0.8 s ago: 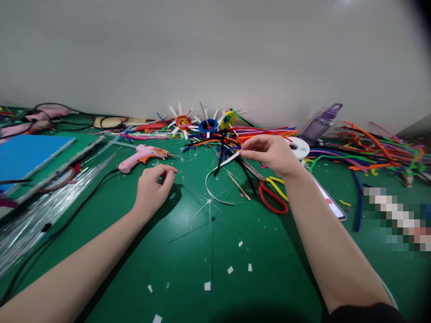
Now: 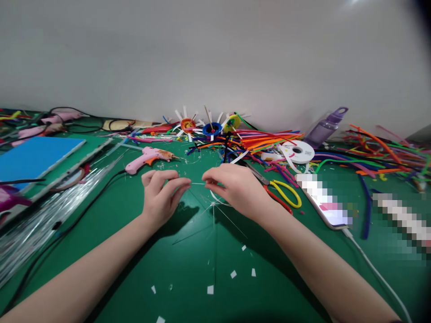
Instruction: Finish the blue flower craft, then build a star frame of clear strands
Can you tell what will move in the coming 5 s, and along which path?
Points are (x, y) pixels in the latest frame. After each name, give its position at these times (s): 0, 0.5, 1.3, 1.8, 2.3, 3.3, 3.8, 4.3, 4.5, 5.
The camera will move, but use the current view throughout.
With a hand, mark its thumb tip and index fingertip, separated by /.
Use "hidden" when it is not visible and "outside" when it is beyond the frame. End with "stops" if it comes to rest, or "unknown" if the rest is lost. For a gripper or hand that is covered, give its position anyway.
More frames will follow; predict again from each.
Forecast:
thin clear plastic strand: (198, 183) (200, 175) (205, 163) (200, 161) (196, 160) (195, 162) (194, 161) (199, 154) (200, 152) (194, 162)
left hand: (185, 184)/(189, 180) (180, 177)/(182, 176) (162, 165)/(159, 151) (148, 164)/(135, 159) (150, 165)/(141, 164) stops
right hand: (207, 184)/(204, 182) (220, 173)/(214, 172) (230, 165)/(227, 167) (223, 166)/(221, 168) (215, 163)/(214, 167) (213, 165)/(213, 170) (213, 165)/(211, 170) (212, 162)/(210, 165) (212, 160)/(211, 162) (212, 166)/(210, 171)

